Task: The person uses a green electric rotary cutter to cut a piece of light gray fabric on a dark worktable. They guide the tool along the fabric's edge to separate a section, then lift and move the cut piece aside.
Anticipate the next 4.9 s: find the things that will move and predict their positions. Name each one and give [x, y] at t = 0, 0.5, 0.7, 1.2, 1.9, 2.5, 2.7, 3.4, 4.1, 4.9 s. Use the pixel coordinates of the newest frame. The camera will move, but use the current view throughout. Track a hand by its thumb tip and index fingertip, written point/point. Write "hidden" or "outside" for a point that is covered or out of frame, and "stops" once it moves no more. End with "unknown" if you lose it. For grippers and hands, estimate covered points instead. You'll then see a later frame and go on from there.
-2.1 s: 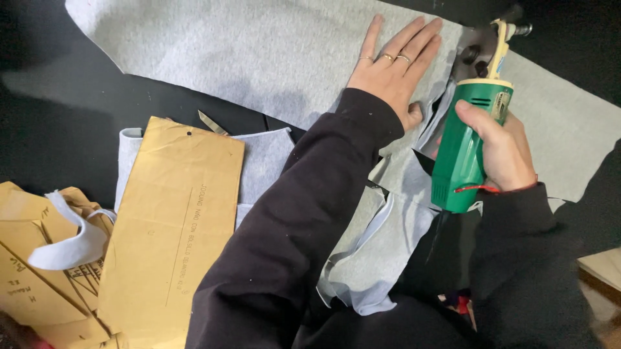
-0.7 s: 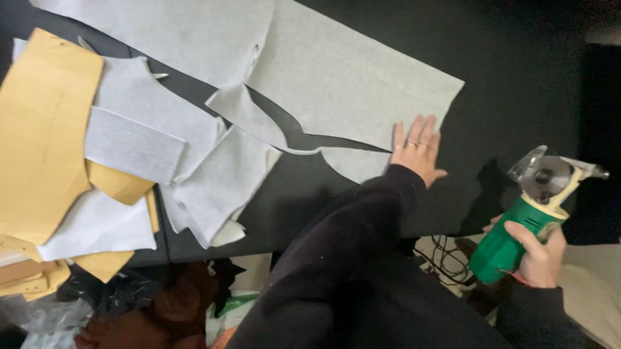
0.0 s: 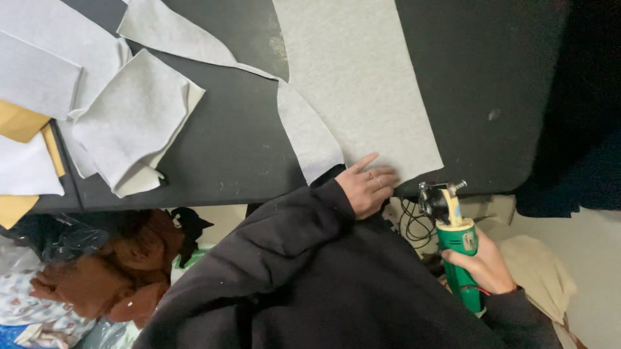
green electric rotary cutter: [456, 244] [441, 229] [441, 222] [437, 202] [431, 159] [427, 121] [428, 110] [435, 119] [430, 87] [420, 48]
light gray fabric panel: [354, 82] [361, 98] [347, 83] stops
left hand: [380, 199]/[390, 187] [380, 196]/[401, 180] [379, 194]/[400, 182] [378, 192]/[398, 180] [379, 194]/[398, 180] [381, 190]/[399, 178] [381, 189]/[399, 177] [396, 172]/[411, 150] [395, 175]/[412, 150] [396, 171]/[411, 145]
right hand: [446, 252]/[447, 230] [428, 239]/[433, 215] [426, 233]/[432, 207] [423, 209]/[430, 189] [415, 168]/[423, 153] [412, 130]/[419, 119] [413, 122]/[420, 112] [420, 130]/[428, 115] [415, 100]/[421, 90] [406, 61]/[414, 58]

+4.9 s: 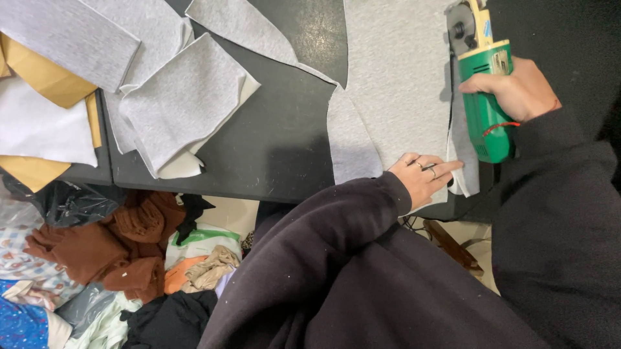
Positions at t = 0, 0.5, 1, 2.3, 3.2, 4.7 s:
green electric rotary cutter: [484, 78] [490, 53] [512, 31] [465, 17] outside [564, 49]
left hand: [425, 197]/[448, 174] [429, 166]/[441, 157] [416, 83]/[431, 50] [421, 83]/[430, 46] [428, 92]/[418, 18] [428, 92]/[423, 18]
right hand: [467, 90]/[473, 85] [478, 78]/[488, 60] [515, 65]/[507, 31] [456, 43]/[470, 26] outside [521, 85]/[556, 50]

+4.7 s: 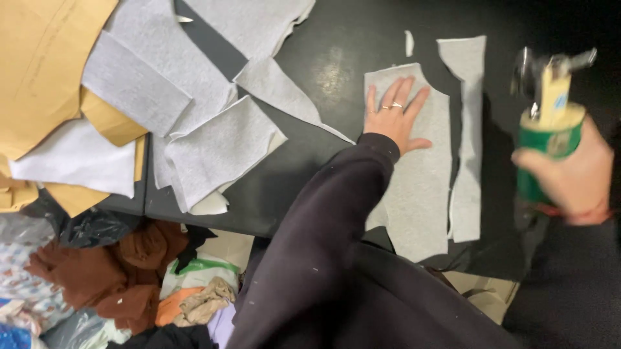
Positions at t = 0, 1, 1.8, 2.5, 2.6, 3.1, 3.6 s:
green electric rotary cutter: [549, 131] [516, 250] [516, 250] [516, 250] [516, 250] hidden hidden
narrow gray fabric strip: [469, 141] [246, 279] [110, 311] [182, 221] [187, 219] [191, 224] [48, 261]
curved gray fabric scrap with two lobes: [335, 133] [335, 133] [393, 57] [231, 164] [239, 171] [255, 168] [255, 168]
left hand: [430, 148]/[427, 86] [230, 298]/[236, 283] [128, 320]/[129, 313] [220, 233]/[211, 206] [229, 239]/[221, 211] [205, 253]/[209, 237] [52, 265]/[24, 268]
right hand: [514, 154]/[541, 127] [376, 206]/[394, 188] [401, 67]/[411, 56] [225, 225]/[225, 208] [249, 216]/[251, 199] [275, 212]/[277, 197] [281, 209]/[290, 191]

